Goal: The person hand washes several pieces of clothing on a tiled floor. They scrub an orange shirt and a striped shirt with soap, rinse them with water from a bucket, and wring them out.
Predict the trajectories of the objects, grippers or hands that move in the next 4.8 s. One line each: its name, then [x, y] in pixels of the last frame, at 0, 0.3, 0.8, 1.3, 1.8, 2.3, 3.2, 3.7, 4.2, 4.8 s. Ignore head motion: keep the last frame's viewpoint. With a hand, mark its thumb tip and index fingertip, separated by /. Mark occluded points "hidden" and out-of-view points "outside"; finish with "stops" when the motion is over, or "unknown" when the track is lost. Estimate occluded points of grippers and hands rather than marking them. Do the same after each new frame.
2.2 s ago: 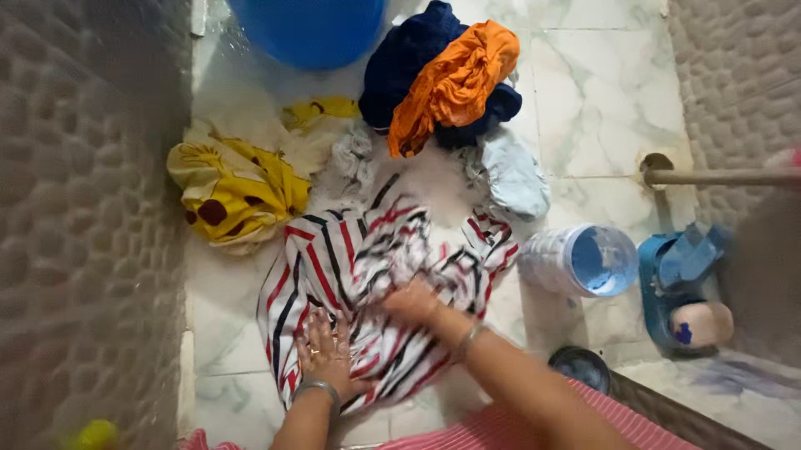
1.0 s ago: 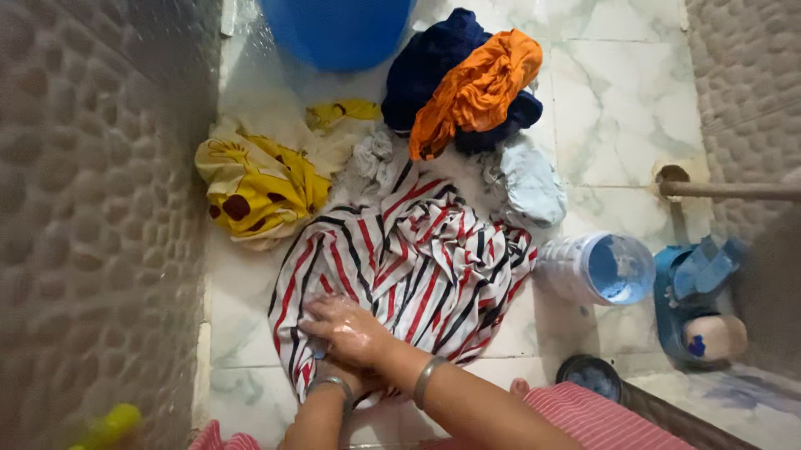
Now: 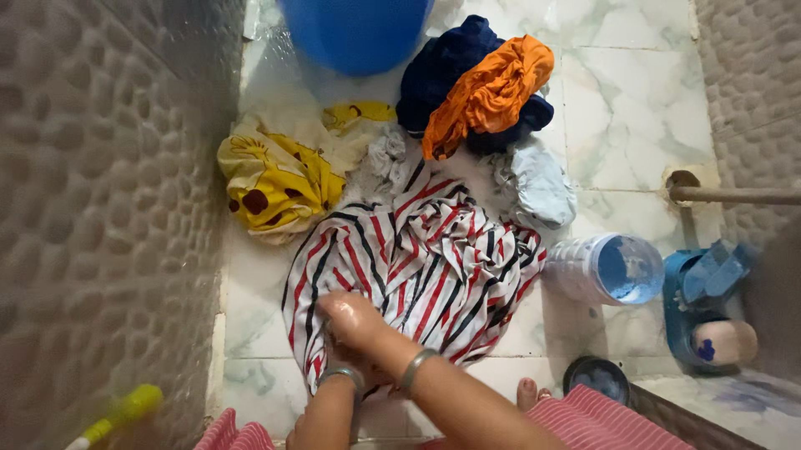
small blue soap piece: [389, 296] [406, 285] hidden hidden hidden hidden hidden hidden hidden [472, 268]
left hand: [394, 373]/[373, 305] [397, 376]/[369, 302] [395, 371]/[370, 306] [393, 370]/[362, 300] [381, 363]/[359, 298] [389, 361]/[356, 296] [391, 373]/[360, 294] [395, 370]/[360, 292] [396, 370]/[357, 291] [433, 333]/[397, 273]
right hand: [324, 317]/[322, 310] [399, 253]/[397, 266] [401, 315]/[418, 319] [435, 320]/[441, 317] [463, 313]/[460, 308] [448, 229]/[451, 229] [453, 215]/[453, 218] [468, 227]/[471, 233] [475, 260]/[477, 265] [475, 245]/[475, 255]

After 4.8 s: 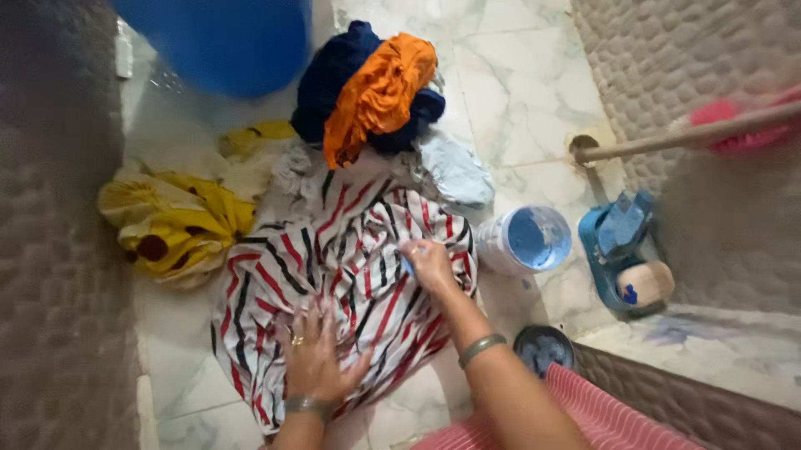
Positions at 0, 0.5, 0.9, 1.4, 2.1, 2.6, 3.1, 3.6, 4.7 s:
white shirt with red and black stripes: [340, 300] [338, 301] [355, 278] [358, 303] [352, 303] [354, 307] [355, 306] [339, 311] [365, 332]
small blue soap piece: [408, 264] [426, 254] [442, 245] hidden hidden hidden hidden hidden hidden
left hand: [377, 340]/[327, 291] [365, 330]/[368, 318] [364, 296]/[340, 308] [351, 362]/[323, 322] [342, 366]/[321, 328] [353, 366]/[322, 328] [347, 362]/[330, 331] [372, 313]/[345, 276] [329, 338]/[326, 305]
right hand: [404, 241]/[408, 250] [427, 242]/[421, 253] [446, 220]/[435, 225] [303, 337]/[298, 300] [312, 303]/[299, 269] [327, 323]/[314, 299] [343, 348]/[344, 344] [378, 288]/[387, 285] [364, 254]/[361, 251]

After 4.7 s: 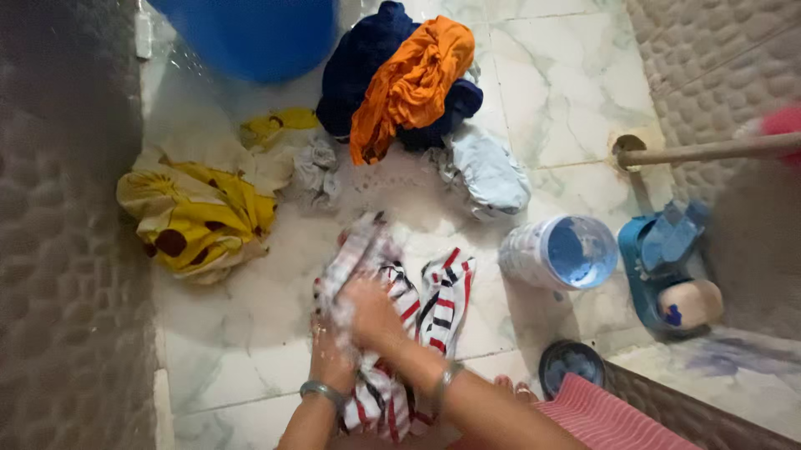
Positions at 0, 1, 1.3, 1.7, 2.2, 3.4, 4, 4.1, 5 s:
white shirt with red and black stripes: [388, 331] [382, 334] [375, 323] [366, 277] [365, 305] [384, 319] [391, 333] [386, 331] [378, 281]
left hand: [352, 336]/[351, 303] [314, 303]/[313, 281] [297, 309]/[261, 288] [353, 256]/[349, 243] [330, 268]/[317, 255] [346, 291]/[326, 260] [349, 293]/[335, 278] [342, 280]/[324, 270] [396, 261]/[378, 238]
right hand: [392, 252]/[389, 249] [480, 278]/[488, 279] [487, 301]/[499, 282] [377, 255]/[369, 252] [374, 282]/[364, 250] [398, 277]/[412, 249] [387, 316]/[390, 291] [385, 306]/[390, 281] [401, 256]/[393, 245]

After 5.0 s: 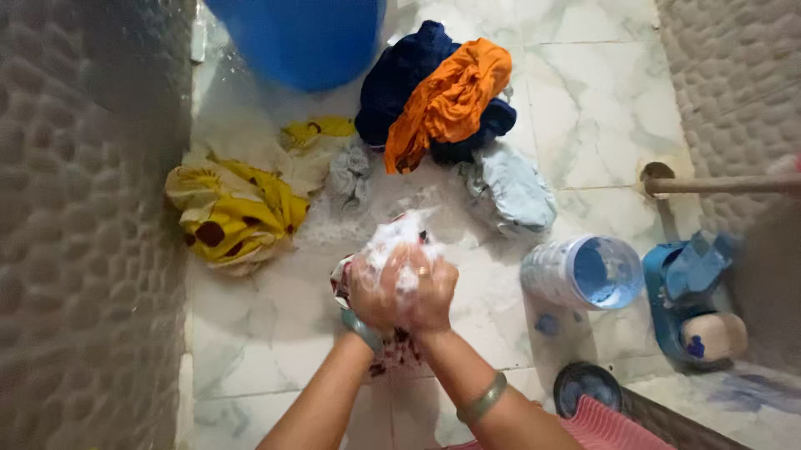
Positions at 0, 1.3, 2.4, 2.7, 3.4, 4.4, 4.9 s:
white shirt with red and black stripes: [390, 290] [381, 313] [407, 342] stops
left hand: [409, 272]/[393, 248] [399, 279]/[394, 275] [377, 259]/[354, 227] [358, 264]/[337, 241] [426, 275]/[409, 250] [506, 292]/[490, 267] [344, 208]/[362, 210]
right hand: [415, 267]/[407, 256] [422, 271]/[403, 281] [569, 276]/[570, 267] [554, 273]/[552, 268] [594, 263]/[591, 259] [570, 267]/[569, 262] [438, 296]/[446, 278]

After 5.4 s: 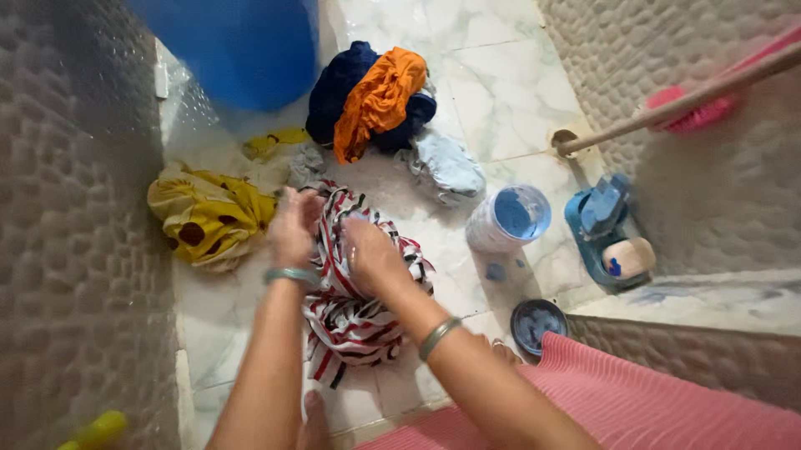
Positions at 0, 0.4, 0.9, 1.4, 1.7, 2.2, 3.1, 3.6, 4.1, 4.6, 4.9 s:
white shirt with red and black stripes: [360, 281] [353, 259] [355, 246] [343, 246] [362, 276] [340, 282] [330, 233] [346, 262] [363, 284] [352, 260] [356, 256]
left hand: [294, 199]/[316, 198] [320, 248]/[310, 232] [361, 302]/[334, 268] [346, 223]/[328, 215] [361, 291]/[352, 283] [300, 271]/[291, 256] [316, 223]/[314, 211] [324, 244]/[311, 237] [363, 287]/[354, 267] [353, 241]/[340, 230] [327, 266]/[300, 245]
right hand: [349, 245]/[349, 227] [383, 269]/[392, 269] [317, 270]/[319, 231] [347, 224]/[342, 221] [361, 295]/[370, 288] [335, 271]/[329, 254] [360, 233]/[356, 249] [353, 249]/[354, 239] [386, 251]/[392, 251] [353, 232]/[363, 238] [378, 210]/[384, 196]

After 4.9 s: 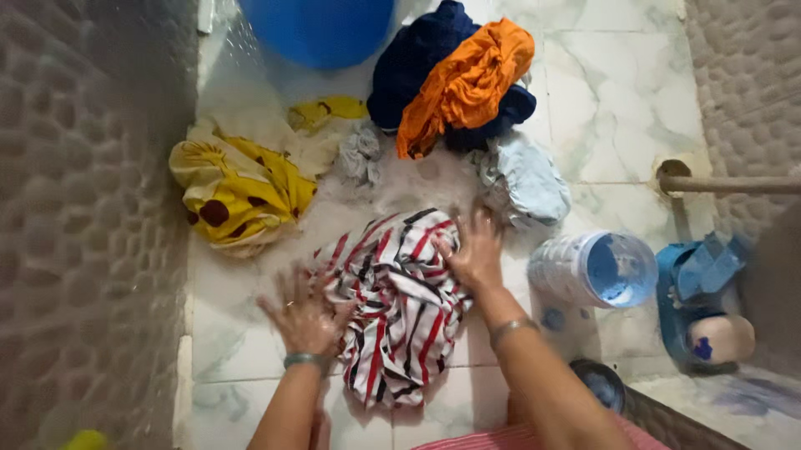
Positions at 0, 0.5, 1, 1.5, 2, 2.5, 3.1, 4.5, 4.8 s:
white shirt with red and black stripes: [396, 302] [387, 325] [392, 315] [393, 344] [390, 312] [401, 289] [394, 254] [392, 256] [395, 248]
left hand: [356, 295]/[330, 263] [395, 315]/[382, 290] [378, 271]/[372, 261] [374, 280]/[365, 273] [364, 291]/[344, 251] [396, 253]/[381, 237] [395, 231]/[394, 223] [395, 230]/[380, 218] [384, 239]/[354, 196]
right hand: [430, 240]/[440, 224] [392, 311]/[398, 280] [417, 263]/[408, 258] [396, 298]/[392, 276] [426, 289]/[437, 253] [399, 256]/[408, 237] [406, 229]/[407, 230] [394, 248]/[404, 232] [401, 232]/[423, 198]

